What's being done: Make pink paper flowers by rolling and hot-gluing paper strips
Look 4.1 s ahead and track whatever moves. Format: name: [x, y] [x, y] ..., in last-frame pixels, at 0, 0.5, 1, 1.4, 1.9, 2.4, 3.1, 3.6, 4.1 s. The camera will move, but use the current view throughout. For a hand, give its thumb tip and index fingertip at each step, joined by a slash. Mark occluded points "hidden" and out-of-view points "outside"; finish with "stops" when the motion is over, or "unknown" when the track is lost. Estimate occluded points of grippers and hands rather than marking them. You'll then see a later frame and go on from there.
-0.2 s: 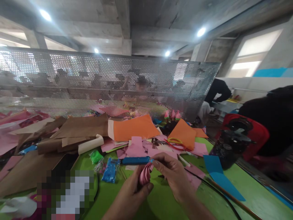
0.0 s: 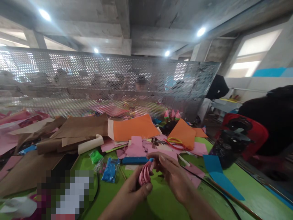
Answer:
pink paper strip craft with blue beads: [145, 174] [147, 177] [146, 175] [141, 167] [141, 167] [141, 165] [141, 165] [133, 155] [138, 158]
left hand: [153, 183]/[153, 164] [153, 189]/[154, 170] [154, 185]/[154, 166] [140, 168]/[142, 165] [137, 165]/[141, 167] [140, 165]/[143, 165] [139, 165]/[141, 165] [132, 161]/[132, 152] [137, 165]/[138, 154]
right hand: [158, 157]/[151, 155] [156, 162]/[152, 161] [153, 161]/[153, 160] [150, 162]/[150, 165] [147, 167]/[146, 170] [148, 170]/[145, 171] [148, 170]/[145, 172] [140, 179]/[141, 169] [137, 184]/[141, 180]

